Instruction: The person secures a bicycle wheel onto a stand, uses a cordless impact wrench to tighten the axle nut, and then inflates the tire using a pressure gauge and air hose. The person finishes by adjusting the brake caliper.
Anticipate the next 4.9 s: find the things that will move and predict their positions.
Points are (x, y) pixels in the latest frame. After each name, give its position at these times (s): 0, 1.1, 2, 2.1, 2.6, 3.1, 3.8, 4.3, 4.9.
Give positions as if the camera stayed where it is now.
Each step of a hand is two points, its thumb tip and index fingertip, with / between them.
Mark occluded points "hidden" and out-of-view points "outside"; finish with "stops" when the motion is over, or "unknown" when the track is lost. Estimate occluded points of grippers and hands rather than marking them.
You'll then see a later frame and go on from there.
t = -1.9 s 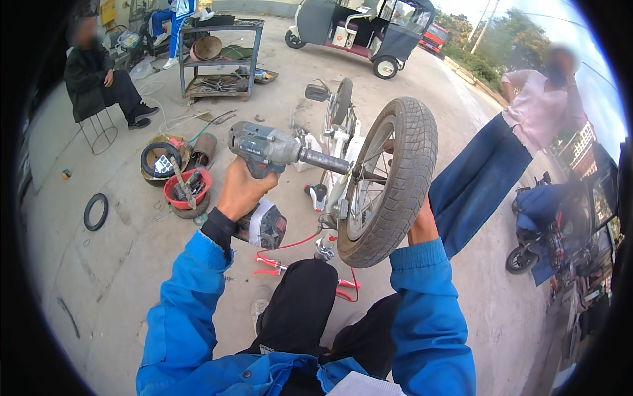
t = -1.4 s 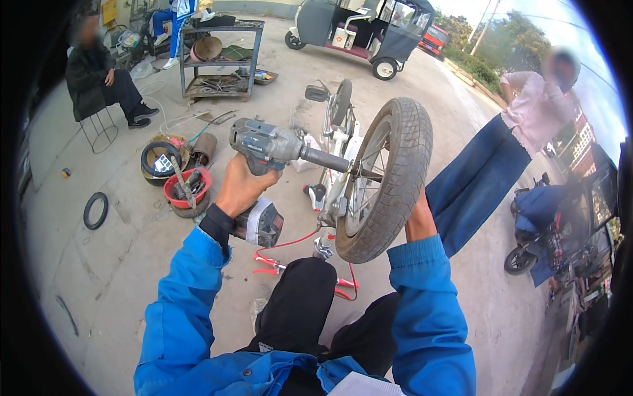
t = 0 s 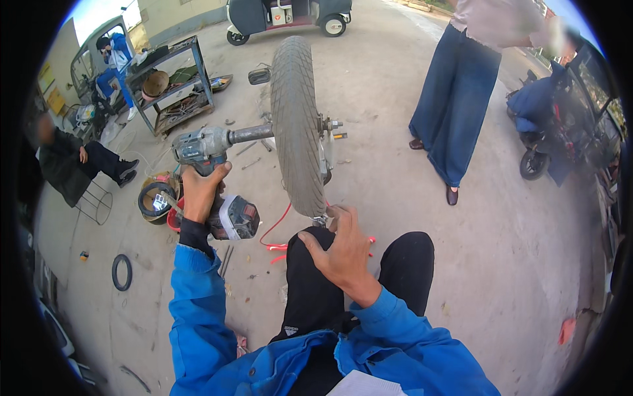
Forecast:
cordless impact wrench: (210, 163) (232, 154) (227, 198) (221, 221) (252, 306) (429, 242) (402, 162) (402, 147) (422, 143)
bicycle front wheel: (298, 129) (312, 128) (299, 130) (299, 130) (299, 130) (299, 130) (298, 128) (298, 130) (291, 131)
left hand: (228, 163)/(220, 173) (233, 163)/(223, 161) (233, 197)/(229, 197) (226, 222)/(226, 217) (275, 320)/(255, 308) (369, 305)/(368, 285) (300, 79)/(284, 52) (302, 85)/(281, 55) (296, 71)/(285, 43)
right hand: (306, 235)/(331, 210) (309, 215)/(332, 184) (326, 240)/(348, 213) (311, 260)/(328, 233) (290, 327)/(263, 312) (400, 278)/(411, 249) (397, 172)/(389, 165) (393, 164)/(390, 156) (415, 158)/(407, 146)

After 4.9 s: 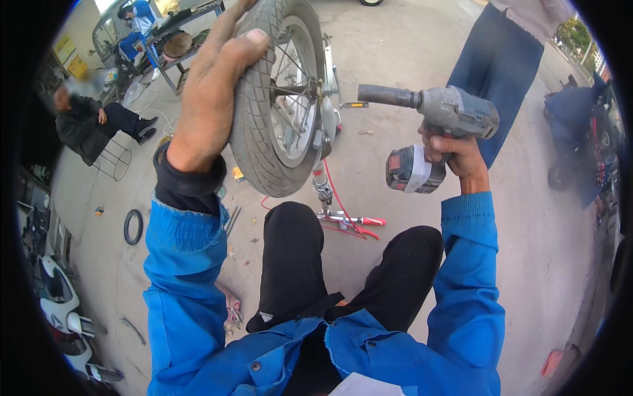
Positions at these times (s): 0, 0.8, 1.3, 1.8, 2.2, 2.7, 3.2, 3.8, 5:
cordless impact wrench: (445, 124) (407, 255) hidden hidden hidden (388, 252) stops
bicycle front wheel: (280, 94) (275, 91) (284, 92) (313, 86) (326, 87) (342, 90) (309, 92) (332, 86) (307, 90)
left hand: (260, 22)/outside (233, 54)/(226, 22) (283, 185)/(229, 123) (302, 193)/(285, 165) (257, 125)/(255, 113) (269, 124)/(268, 114) (301, 163)/(293, 140) (303, 168)/(297, 148) (300, 153)/(300, 148)
right hand: (432, 140)/(426, 124) (404, 266)/(415, 259) (421, 245)/(432, 239) (344, 203)/(369, 163) (321, 186)/(332, 158) (320, 201)/(352, 171) (281, 198)/(374, 145) (264, 185)/(399, 132) (280, 193)/(369, 153)

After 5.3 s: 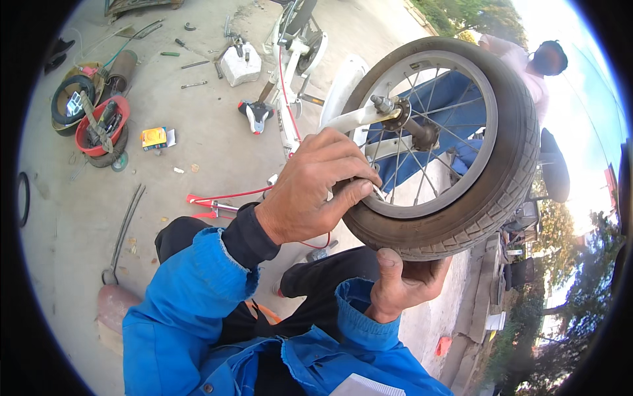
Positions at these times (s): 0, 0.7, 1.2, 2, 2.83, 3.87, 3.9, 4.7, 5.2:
bicycle front wheel: (435, 144) (412, 137) (420, 156) (439, 168) (429, 142) (434, 143) stops
small valve cap: (374, 187) (123, 169) hidden hidden hidden hidden hidden hidden hidden
small metal valve tool: hidden hidden hidden hidden (197, 172) (369, 182) (369, 183) (378, 190) (369, 183)
left hand: (365, 187)/(373, 182) (118, 175)/(118, 155) (179, 257)/(178, 252) (171, 237)/(170, 234) (193, 181)/(190, 176) (348, 177)/(362, 168) (348, 178)/(361, 168) (379, 200)/(387, 188) (372, 182)/(373, 166)
right hand: (375, 249)/(440, 220) (336, 212)/(382, 168) (357, 196)/(392, 171) (395, 226)/(418, 211) (350, 224)/(386, 181) (360, 234)/(394, 182) stops

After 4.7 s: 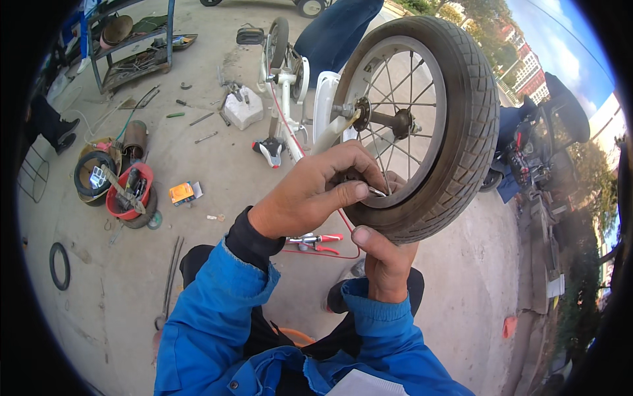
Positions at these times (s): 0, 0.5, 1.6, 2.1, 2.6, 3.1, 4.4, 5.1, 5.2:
small metal valve tool: (368, 187) (363, 183) (358, 181) stops
left hand: (370, 195)/(378, 183) (363, 181)/(364, 167) (351, 173)/(355, 162) (342, 177)/(347, 166) (342, 185)/(347, 171) (346, 176)/(356, 168) (346, 170)/(352, 160) (350, 174)/(353, 170) (348, 174)/(353, 168)

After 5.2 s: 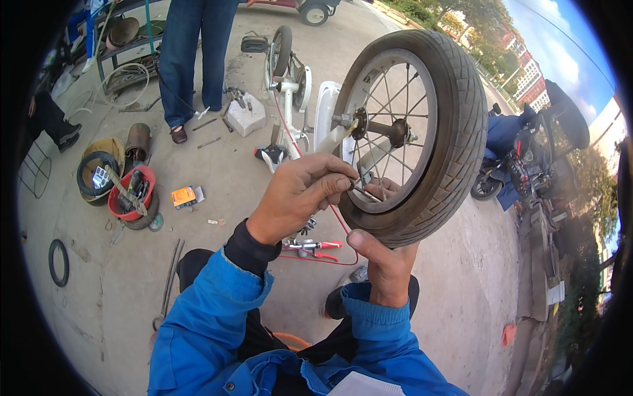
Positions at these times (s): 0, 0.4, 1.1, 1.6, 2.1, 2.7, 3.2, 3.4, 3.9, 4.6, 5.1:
small metal valve tool: (354, 183) (355, 185) (352, 186) (355, 186) (356, 187) (355, 187) (356, 187) (353, 186) (357, 187) (358, 187) (339, 182)
left hand: (346, 181)/(351, 175) (349, 185)/(352, 178) (345, 183)/(353, 171) (350, 188)/(358, 176) (346, 190)/(354, 180) (351, 186)/(355, 175) (349, 191)/(354, 181) (350, 188)/(358, 171) (344, 188)/(351, 178) (355, 194)/(366, 184) (332, 183)/(341, 172)
right hand: (350, 235)/(378, 184) (349, 234)/(378, 184) (351, 235)/(379, 184) (348, 240)/(374, 185) (351, 234)/(379, 184) (351, 236)/(378, 184) (351, 235)/(379, 185) (350, 235)/(379, 183) (350, 235)/(380, 185) (354, 227)/(399, 200) (356, 231)/(397, 197)

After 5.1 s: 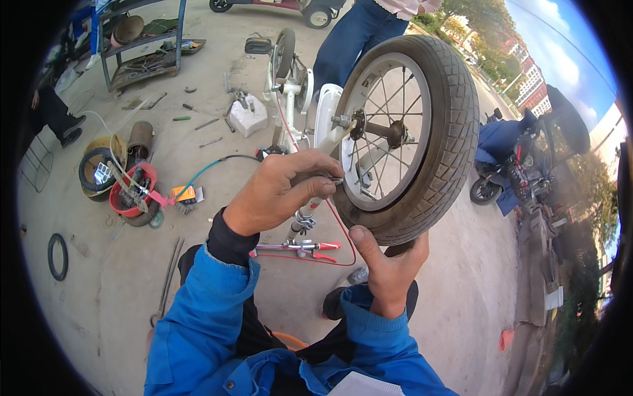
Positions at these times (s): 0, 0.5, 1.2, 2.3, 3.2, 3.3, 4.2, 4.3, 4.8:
bicycle front wheel: (404, 138) (393, 138) (414, 159) (406, 139) (387, 141) (385, 140) (394, 133) (397, 134) (402, 139)
air hose with pressure gauge: (176, 198) (176, 198) (176, 198) (163, 201) (176, 279) (186, 282) (203, 240) (208, 241) (214, 232)
left hand: (331, 183)/(339, 172) (195, 272)/(193, 272) (193, 213)/(185, 202) (167, 200)/(164, 203) (211, 230)/(198, 225) (231, 238)/(221, 229) (311, 186)/(314, 179) (309, 187)/(318, 180) (335, 190)/(330, 176)
right hand: (353, 229)/(394, 197) (375, 231)/(404, 187) (394, 250)/(436, 213) (380, 244)/(413, 204) (361, 241)/(386, 197) (356, 238)/(386, 193) (332, 224)/(362, 191) (329, 228)/(357, 186) (345, 235)/(369, 189)

